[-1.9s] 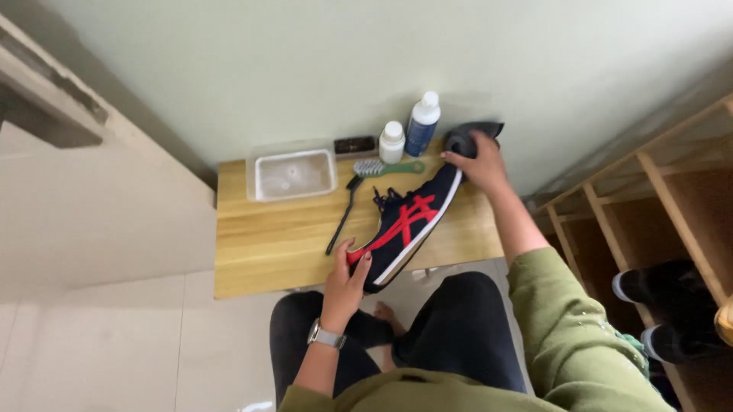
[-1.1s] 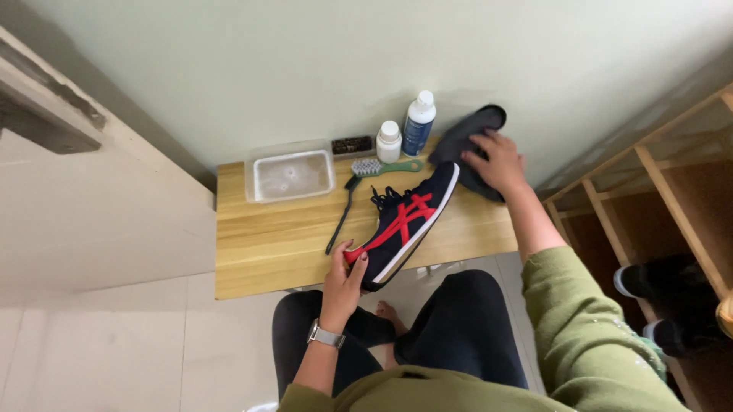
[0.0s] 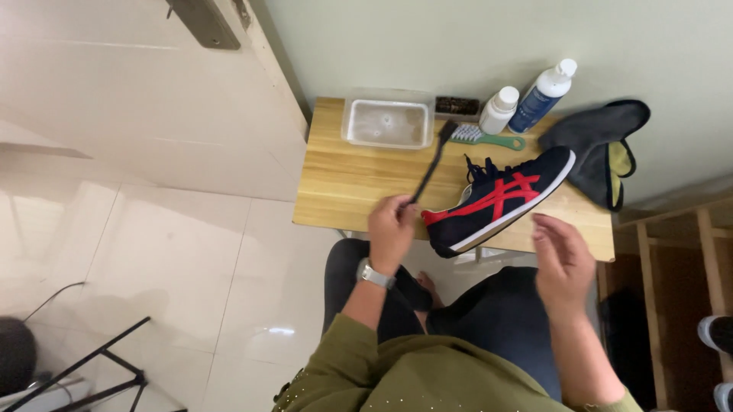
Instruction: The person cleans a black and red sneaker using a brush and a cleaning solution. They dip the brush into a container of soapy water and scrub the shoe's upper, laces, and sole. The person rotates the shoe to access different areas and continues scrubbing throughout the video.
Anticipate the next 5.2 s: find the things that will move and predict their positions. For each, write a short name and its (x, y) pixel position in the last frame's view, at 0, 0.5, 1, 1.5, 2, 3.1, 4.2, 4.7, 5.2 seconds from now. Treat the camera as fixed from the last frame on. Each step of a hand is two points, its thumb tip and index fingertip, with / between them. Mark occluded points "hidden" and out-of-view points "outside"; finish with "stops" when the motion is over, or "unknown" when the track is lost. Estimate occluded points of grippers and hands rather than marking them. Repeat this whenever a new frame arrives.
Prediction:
black long-handled brush: (432, 166) (531, 173) (426, 119) (420, 119) (421, 119) (418, 121) (421, 120) (419, 122) (402, 103)
left hand: (413, 206)/(411, 199) (492, 252)/(491, 232) (468, 260)/(449, 202) stops
right hand: (536, 233)/(540, 219) (516, 215)/(511, 203) (456, 125)/(444, 116) (447, 123)/(437, 117) (450, 121)/(439, 114) (448, 122)/(435, 116) (453, 123)/(439, 117) (449, 124)/(436, 120) (433, 105)/(422, 101)

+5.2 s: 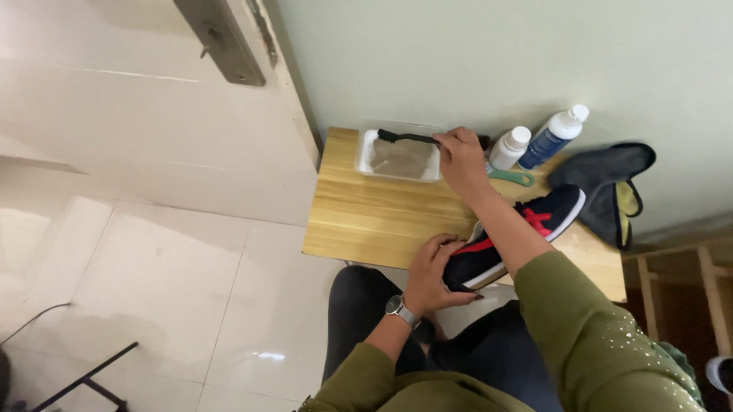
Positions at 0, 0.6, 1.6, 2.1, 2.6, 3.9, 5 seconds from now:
black and red sneaker: (511, 238) (514, 233) (515, 243) (517, 242) (519, 244) (521, 244) (527, 240)
black long-handled brush: (413, 137) (397, 159) (456, 158) (461, 158) (455, 161) (455, 159) (492, 150)
left hand: (481, 295)/(464, 241) (479, 295)/(465, 243) (479, 298)/(468, 245) (477, 296)/(469, 242) (482, 299)/(471, 244) (486, 299)/(474, 247) (488, 279)/(498, 273)
right hand: (445, 141)/(434, 137) (424, 159)/(413, 158) (485, 163)/(477, 158) (488, 162)/(484, 157) (486, 167)/(479, 163) (483, 172)/(474, 167) (523, 167)/(519, 158)

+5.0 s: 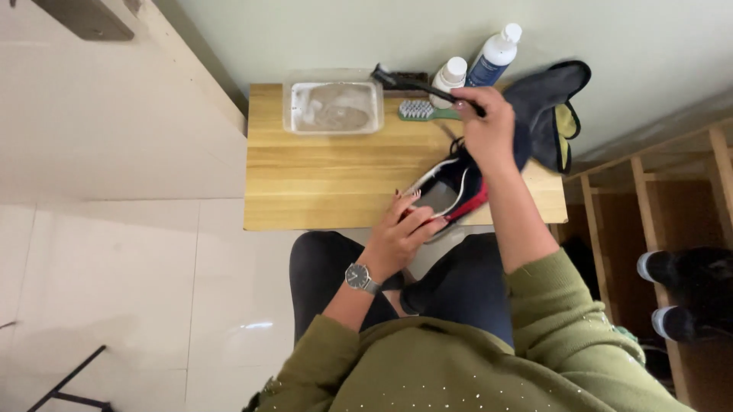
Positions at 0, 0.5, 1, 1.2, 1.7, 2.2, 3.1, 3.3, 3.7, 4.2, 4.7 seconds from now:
black and red sneaker: (467, 181) (464, 170) (472, 171) (476, 178) (476, 178) (474, 174) (490, 193) (488, 190) (481, 178) (460, 176) (456, 180)
black long-handled brush: (426, 88) (496, 144) (538, 205) (551, 217) (540, 220) (528, 216) (542, 202) (557, 192) (594, 192) (586, 199) (580, 199)
left hand: (434, 225)/(443, 218) (449, 238)/(391, 175) (439, 227)/(432, 195) (436, 226)/(439, 207) (442, 231)/(438, 208) (440, 228)/(441, 207) (440, 234)/(452, 230) (440, 232)/(452, 227) (447, 235)/(441, 210) (436, 236)/(408, 191) (419, 195)/(405, 187)
right hand: (459, 102)/(454, 93) (528, 175)/(533, 157) (562, 226)/(562, 213) (571, 235)/(571, 223) (563, 239)/(561, 227) (552, 237)/(548, 226) (564, 222)/(560, 212) (574, 216)/(570, 212) (578, 216)/(573, 221) (575, 221)/(571, 222) (570, 221)/(569, 223)

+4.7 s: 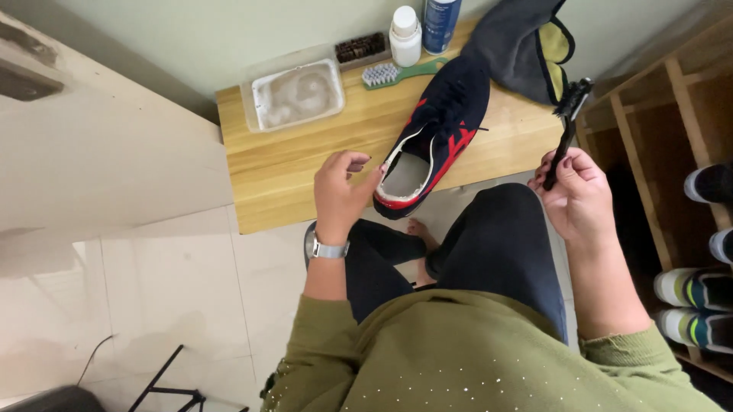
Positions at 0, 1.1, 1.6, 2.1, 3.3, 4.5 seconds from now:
black long-handled brush: (568, 133) (595, 142) (598, 144) (588, 143) stops
left hand: (382, 168)/(369, 162) (383, 151)/(405, 143) (398, 149)/(392, 151) (334, 155)/(344, 116) (358, 122)/(354, 143) (345, 164)/(356, 149)
right hand: (560, 159)/(560, 162) (585, 169)/(578, 170) (590, 170)/(580, 170) (584, 167)/(576, 168) (591, 171)/(581, 171) (582, 172)/(583, 173)

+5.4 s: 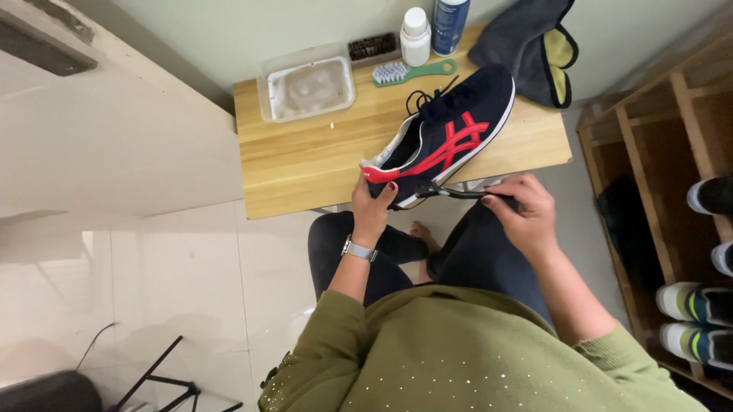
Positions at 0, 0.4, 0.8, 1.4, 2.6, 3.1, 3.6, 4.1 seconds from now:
black and red sneaker: (444, 135) (442, 137) (438, 136) (424, 135) (450, 143) (455, 153) (448, 162) (448, 161)
black long-handled brush: (462, 193) (492, 175) (493, 175) (495, 173) (438, 210) (436, 210) (467, 195) (484, 190)
left hand: (397, 179)/(382, 161) (383, 173)/(380, 164) (377, 167)/(375, 157) (373, 169)/(351, 155) (408, 198)/(379, 156) (404, 201)/(370, 160) (372, 193)/(373, 171) (401, 200)/(370, 164)
right hand: (484, 196)/(490, 188) (512, 178)/(521, 173) (516, 177)/(526, 175) (520, 177)/(531, 172) (465, 203)/(470, 200) (464, 201)/(470, 198) (498, 190)/(509, 185) (518, 185)/(527, 184)

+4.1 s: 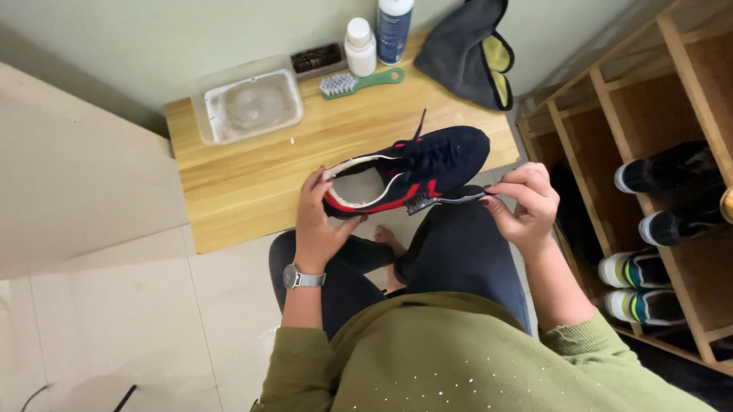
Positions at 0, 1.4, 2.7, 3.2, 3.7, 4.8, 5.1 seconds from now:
black and red sneaker: (409, 171) (410, 171) (421, 165) (413, 123) (427, 144) (422, 138) (423, 136)
black long-handled brush: (449, 199) (490, 180) (522, 171) (508, 174) (495, 168) (485, 168) (461, 180)
left hand: (366, 216)/(330, 182) (368, 208)/(331, 154) (402, 161)/(397, 156) (343, 136)/(387, 124) (348, 167)/(396, 147) (343, 158)/(392, 137) (346, 155)/(393, 135)
right hand: (481, 192)/(489, 190) (518, 176)/(525, 174) (547, 170)/(552, 169) (529, 174)/(534, 171) (517, 167)/(531, 164) (505, 171)/(522, 166) (481, 180)/(497, 176)

